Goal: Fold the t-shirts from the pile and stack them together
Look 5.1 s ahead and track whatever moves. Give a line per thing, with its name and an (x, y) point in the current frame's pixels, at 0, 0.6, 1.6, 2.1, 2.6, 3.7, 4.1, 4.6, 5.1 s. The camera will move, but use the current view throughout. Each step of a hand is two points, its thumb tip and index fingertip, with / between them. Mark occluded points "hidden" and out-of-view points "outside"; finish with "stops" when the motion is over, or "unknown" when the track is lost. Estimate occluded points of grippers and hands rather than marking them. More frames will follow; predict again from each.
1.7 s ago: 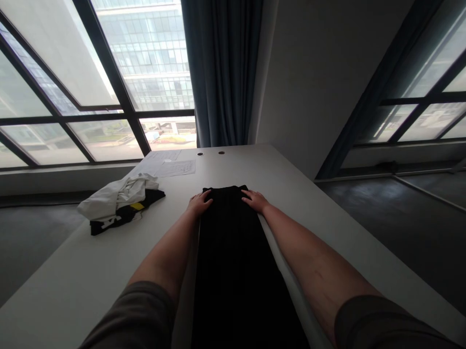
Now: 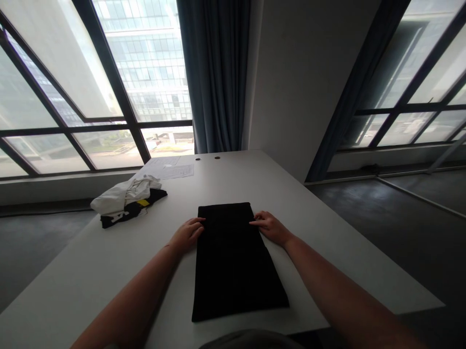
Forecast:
left hand: (202, 228)/(206, 230) (202, 222)/(201, 222) (195, 226)/(197, 218) (195, 236)/(202, 227) (199, 279)/(204, 256) (201, 285)/(207, 275) (205, 312)/(213, 291) (197, 301)/(212, 281) (198, 299)/(210, 277)
right hand: (258, 226)/(249, 224) (261, 224)/(256, 227) (251, 225)/(252, 212) (258, 234)/(253, 222) (268, 268)/(259, 252) (281, 294)/(262, 274) (274, 285)/(263, 273) (275, 288)/(260, 274) (276, 288)/(255, 263)

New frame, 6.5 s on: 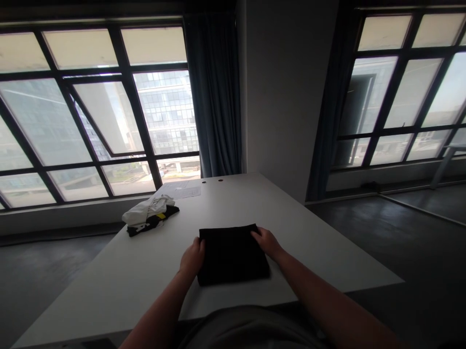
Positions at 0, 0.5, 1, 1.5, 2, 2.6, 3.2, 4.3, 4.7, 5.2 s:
left hand: (203, 243)/(202, 244) (202, 241)/(199, 236) (205, 237)/(206, 240) (204, 239)/(203, 239) (200, 246)/(200, 245) (219, 246)/(216, 240) (206, 253)/(204, 241) (201, 266)/(200, 255) (200, 266)/(199, 254) (200, 267)/(204, 260)
right hand: (251, 232)/(250, 234) (249, 235)/(248, 231) (248, 234)/(247, 233) (250, 231)/(249, 231) (247, 232)/(246, 232) (233, 240)/(232, 237) (249, 243)/(247, 227) (257, 257)/(263, 264) stops

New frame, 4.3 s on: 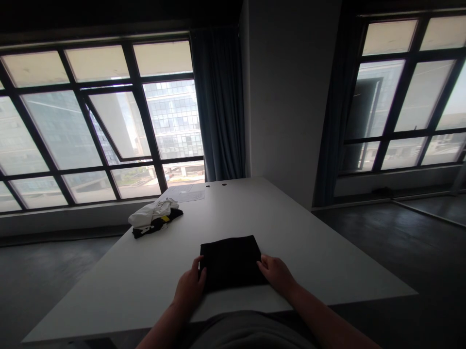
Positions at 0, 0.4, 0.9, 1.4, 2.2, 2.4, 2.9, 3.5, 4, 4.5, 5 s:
left hand: (203, 269)/(202, 258) (202, 269)/(201, 257) (202, 270)/(206, 263) (205, 271)/(206, 264) (205, 271)/(206, 264) (205, 271)/(207, 264) (205, 271)/(207, 264) (205, 271)/(207, 264) (200, 265)/(198, 250) (206, 254)/(206, 243) (204, 247)/(204, 242)
right hand: (259, 262)/(266, 270) (260, 262)/(265, 268) (260, 262)/(264, 268) (260, 263)/(264, 268) (260, 262)/(264, 268) (260, 262)/(263, 268) (260, 262)/(263, 267) (260, 263)/(263, 268) (260, 258)/(264, 264) (254, 250)/(248, 243) (254, 241)/(250, 232)

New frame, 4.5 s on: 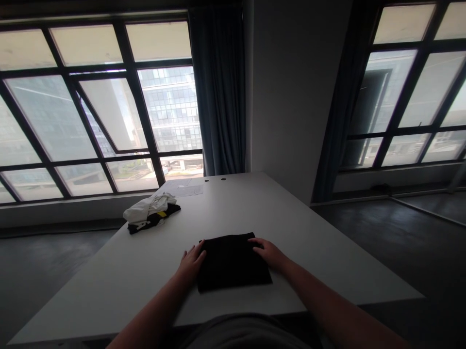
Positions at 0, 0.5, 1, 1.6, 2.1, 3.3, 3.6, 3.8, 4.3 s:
plain black t-shirt: (232, 261) (231, 262) (231, 261) (234, 255) (233, 252) stops
right hand: (254, 249)/(247, 241) (254, 240)/(250, 229) (253, 252)/(244, 236) (252, 242)/(244, 235) (252, 237)/(248, 230) (255, 242)/(249, 234) (257, 241)/(253, 233) (258, 240)/(256, 232) (253, 239)/(249, 226)

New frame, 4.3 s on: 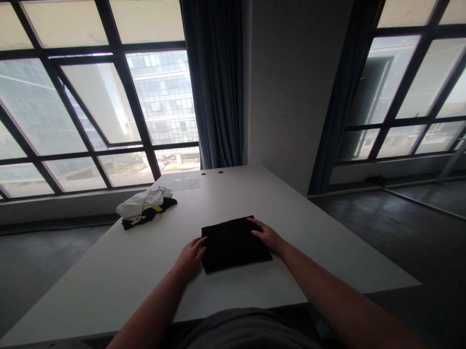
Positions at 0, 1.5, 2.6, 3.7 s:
plain black t-shirt: (233, 243) (243, 197) hidden (274, 183)
left hand: (204, 247)/(206, 238) (185, 229)/(185, 223) stops
right hand: (252, 232)/(247, 219) (254, 194)/(253, 191) unknown

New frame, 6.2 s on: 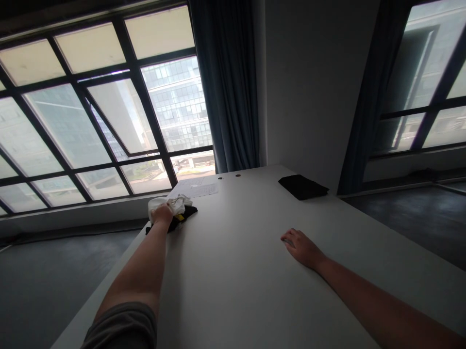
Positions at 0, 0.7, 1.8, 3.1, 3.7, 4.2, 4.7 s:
white t-shirt: (170, 206) (216, 221) (249, 269) (252, 268) (251, 269) (245, 264) (244, 262)
left hand: (174, 205)/(171, 205) (254, 247)/(253, 235) (226, 249)/(225, 244) (220, 245)/(218, 239) (218, 249)/(215, 239) (202, 247)/(200, 241) (203, 245)/(199, 239)
right hand: (286, 242)/(280, 240) (289, 245)/(281, 237) (283, 262)/(273, 251) (285, 257)/(280, 252) (287, 254)/(286, 257) (298, 248)/(294, 244) (293, 248)/(293, 250)

